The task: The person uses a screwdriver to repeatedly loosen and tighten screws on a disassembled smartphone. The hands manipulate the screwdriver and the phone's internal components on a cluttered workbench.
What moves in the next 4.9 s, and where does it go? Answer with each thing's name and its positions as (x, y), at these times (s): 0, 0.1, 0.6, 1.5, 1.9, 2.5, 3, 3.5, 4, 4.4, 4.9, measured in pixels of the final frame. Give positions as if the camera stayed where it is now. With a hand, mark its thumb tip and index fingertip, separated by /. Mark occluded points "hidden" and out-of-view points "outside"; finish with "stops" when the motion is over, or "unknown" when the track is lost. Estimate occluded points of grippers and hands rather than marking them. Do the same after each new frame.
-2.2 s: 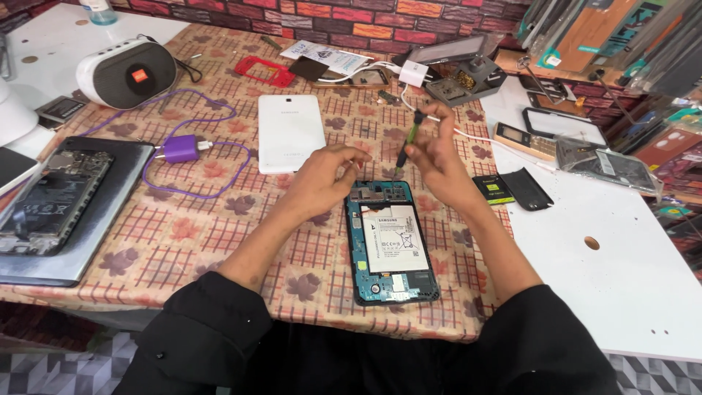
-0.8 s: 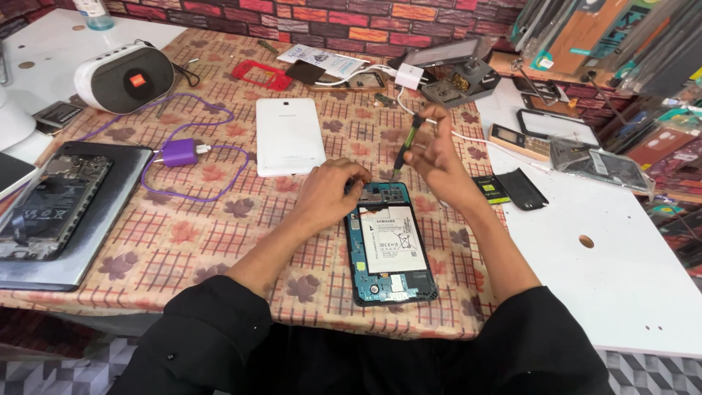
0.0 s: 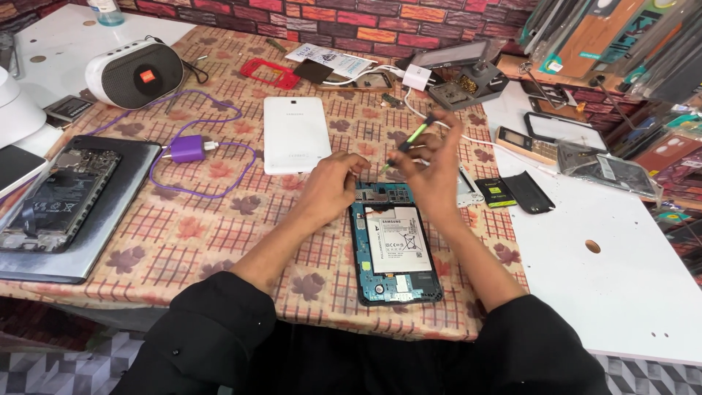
black and green screwdriver: (409, 142) (391, 145) (385, 149) (377, 144) (382, 145) (379, 143) (380, 143) (383, 143) (403, 135) (409, 133) (410, 133)
right hand: (394, 152)/(434, 111) (381, 156)/(413, 115) (378, 159)/(407, 117) (368, 151)/(381, 104) (369, 143)/(394, 104) (374, 151)/(387, 103) (361, 150)/(392, 99) (382, 151)/(396, 103) (398, 132)/(428, 95) (404, 129)/(439, 94) (409, 128)/(444, 94)

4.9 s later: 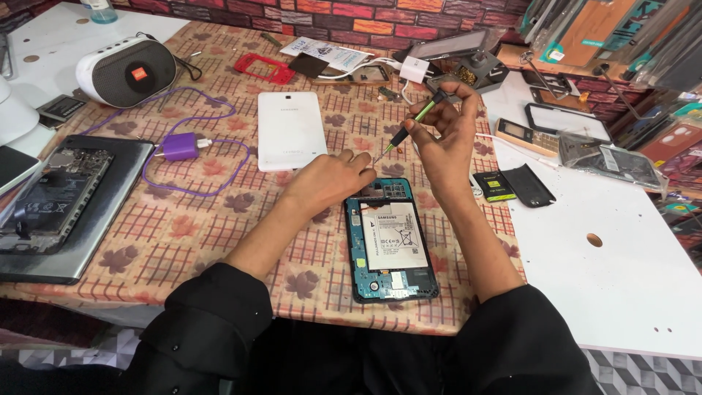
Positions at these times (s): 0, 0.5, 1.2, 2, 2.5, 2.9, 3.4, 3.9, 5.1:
black and green screwdriver: (408, 127) (407, 126) (411, 126) (416, 120) (416, 121) (415, 122) (405, 128) (380, 141) (368, 140)
left hand: (354, 176)/(366, 168) (354, 178)/(365, 169) (361, 182)/(368, 170) (353, 178)/(364, 170) (355, 175)/(364, 168) (348, 178)/(364, 173) (354, 177)/(366, 165) (347, 178)/(349, 174) (354, 179)/(357, 175)
right hand: (407, 121)/(442, 86) (404, 123)/(439, 86) (408, 122)/(444, 87) (411, 116)/(452, 83) (410, 115)/(454, 83) (411, 115)/(453, 83) (400, 119)/(443, 87) (367, 139)/(399, 103) (366, 146)/(373, 101)

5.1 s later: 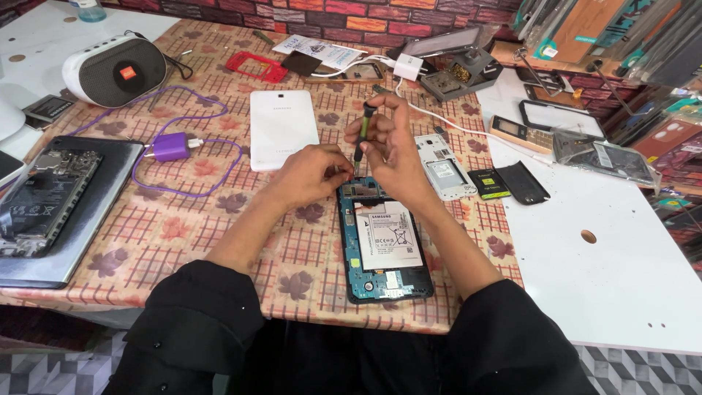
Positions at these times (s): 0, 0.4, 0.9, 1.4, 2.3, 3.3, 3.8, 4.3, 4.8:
black and green screwdriver: (362, 138) (382, 126) (427, 107) (426, 108) (428, 108) (367, 141) (366, 141) (366, 141) (357, 141)
right hand: (361, 144)/(367, 99) (380, 129)/(407, 82) (421, 108)/(468, 66) (417, 109)/(463, 67) (417, 105)/(466, 60) (354, 141)/(385, 96) (353, 143)/(382, 100) (362, 144)/(375, 94) (347, 151)/(360, 100)

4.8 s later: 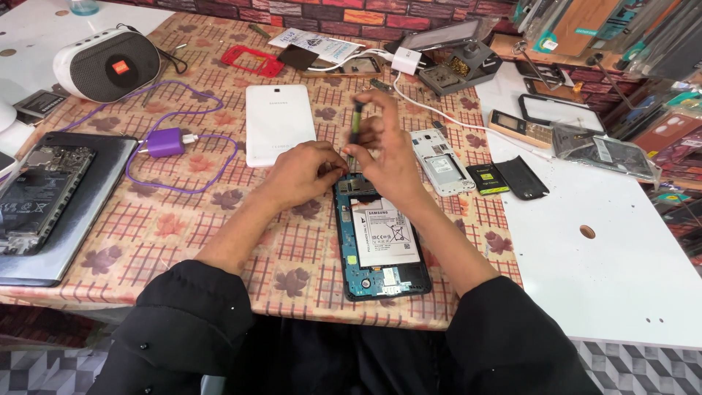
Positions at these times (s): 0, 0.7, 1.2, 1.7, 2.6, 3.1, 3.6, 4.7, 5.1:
black and green screwdriver: (354, 136) (368, 138) (371, 136) (374, 127) (450, 185) (419, 188) (433, 153) (403, 137) (404, 137)
left hand: (343, 174)/(347, 169) (345, 174)/(349, 169) (345, 176)/(350, 170) (354, 181)/(353, 169) (357, 205)/(370, 197) (375, 214)/(380, 158) (353, 193)/(368, 189) (359, 194)/(368, 189) (359, 193)/(368, 189)
right hand: (345, 146)/(357, 95) (357, 135)/(386, 98) (356, 137)/(385, 95) (363, 135)/(392, 79) (450, 202)/(455, 133) (417, 205)/(436, 146) (428, 167)/(464, 122) (395, 149)/(419, 100) (395, 149)/(421, 100)

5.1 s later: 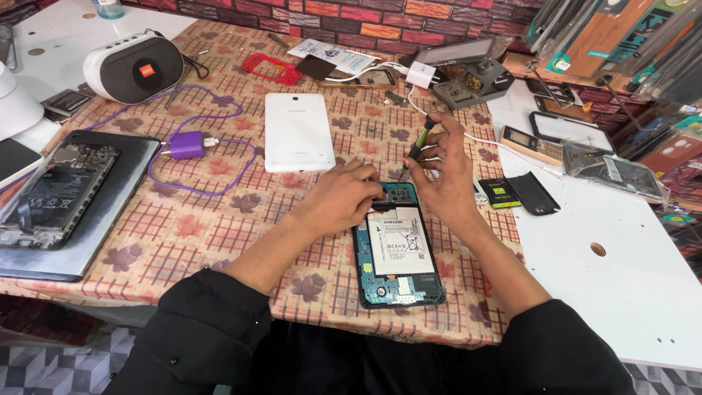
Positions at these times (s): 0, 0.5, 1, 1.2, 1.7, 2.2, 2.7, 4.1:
black and green screwdriver: (416, 148) (415, 150) (415, 150) (415, 146) (418, 147) (418, 150) (473, 128) (458, 136)
left hand: (368, 202)/(377, 198) (368, 199)/(377, 196) (368, 199)/(377, 196) (364, 187)/(372, 187) (391, 177)/(402, 173) (394, 185)/(396, 181) (397, 180)/(410, 171) (396, 182)/(401, 170)
right hand: (406, 160)/(434, 113) (406, 160)/(434, 115) (400, 160)/(430, 118) (411, 156)/(433, 114) (405, 155)/(437, 112) (410, 163)/(437, 109) (462, 137)/(514, 88) (449, 151)/(490, 101)

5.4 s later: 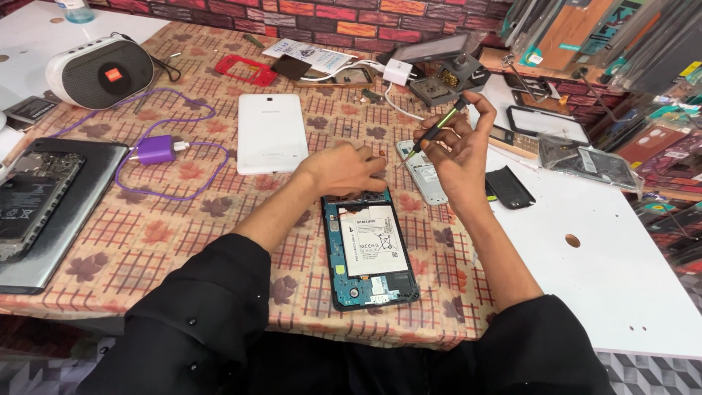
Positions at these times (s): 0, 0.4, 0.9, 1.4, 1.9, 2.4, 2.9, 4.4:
black and green screwdriver: (435, 128) (428, 132) (424, 137) (420, 138) (471, 117) (446, 128) (347, 133) (350, 142)
left hand: (366, 186)/(378, 181) (366, 163)/(358, 158) (366, 175)/(372, 167) (374, 168)/(380, 164) (413, 206)/(410, 201) (356, 188)/(376, 186) (327, 182)/(332, 176) (334, 181)/(337, 174)
right hand: (425, 145)/(463, 95) (415, 148)/(456, 98) (410, 152)/(453, 101) (408, 147)/(457, 99) (462, 121)/(522, 79) (434, 136)/(482, 86) (328, 141)/(352, 79) (336, 154)/(351, 105)

